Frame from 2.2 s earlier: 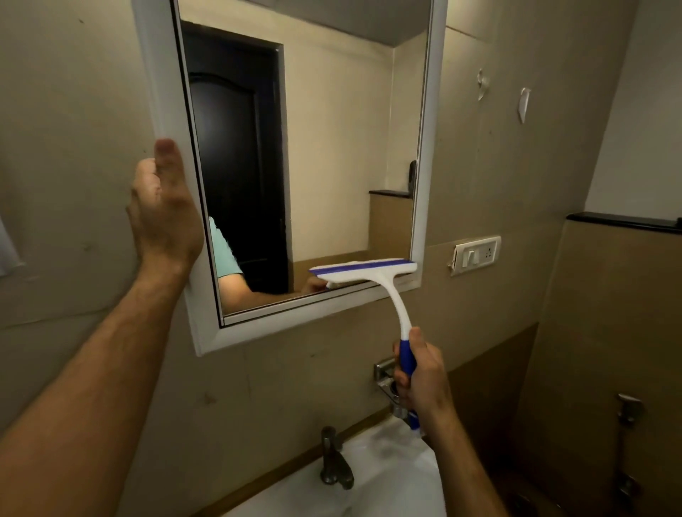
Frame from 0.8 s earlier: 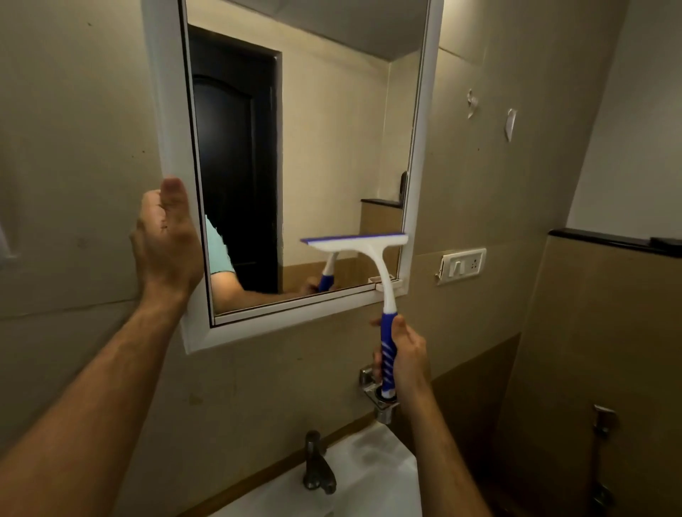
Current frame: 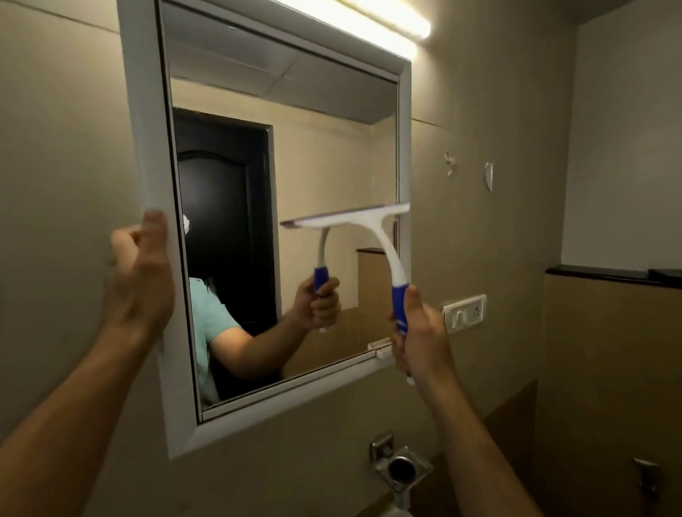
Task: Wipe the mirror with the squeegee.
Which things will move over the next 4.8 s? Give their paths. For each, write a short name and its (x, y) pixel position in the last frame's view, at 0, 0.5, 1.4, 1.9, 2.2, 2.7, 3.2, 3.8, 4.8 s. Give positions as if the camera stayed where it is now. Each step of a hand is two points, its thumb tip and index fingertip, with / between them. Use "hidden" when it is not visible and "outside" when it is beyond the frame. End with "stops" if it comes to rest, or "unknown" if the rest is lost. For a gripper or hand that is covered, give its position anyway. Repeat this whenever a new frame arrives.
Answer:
white and blue squeegee: (395, 269) (383, 220) (385, 119) (395, 166) (398, 189) (392, 256) (395, 311) (396, 352) (303, 332)
left hand: (197, 228)/(216, 249) (336, 243)/(336, 264) (170, 127)/(197, 161) (117, 71)/(141, 111) (121, 77)/(143, 114) (140, 137)/(170, 175) (133, 173)/(161, 204) (129, 188)/(158, 200) (133, 273)/(159, 281)
right hand: (413, 287)/(387, 315) (400, 234)/(374, 266) (400, 125)/(369, 167) (409, 174)/(395, 143) (408, 194)/(396, 167) (401, 266)/(392, 239) (400, 322)/(391, 301) (414, 376)/(393, 342) (314, 353)/(309, 310)

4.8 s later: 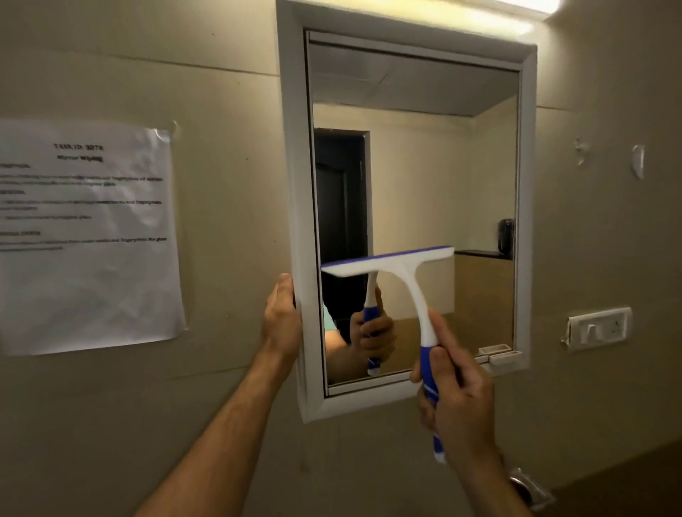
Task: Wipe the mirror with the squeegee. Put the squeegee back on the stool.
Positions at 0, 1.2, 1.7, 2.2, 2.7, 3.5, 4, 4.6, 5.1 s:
white and blue squeegee: (424, 325) (410, 210) (416, 331) (421, 426) (427, 463) outside outside outside outside
left hand: (282, 267)/(294, 274) (280, 232)/(300, 248) (280, 237)/(289, 233) (279, 247)/(286, 241) (273, 336)/(278, 322) outside outside outside outside
right hand: (434, 347)/(430, 306) (416, 219)/(416, 184) (423, 355)/(423, 321) (429, 455)/(427, 418) (439, 486)/(434, 441) outside outside outside outside

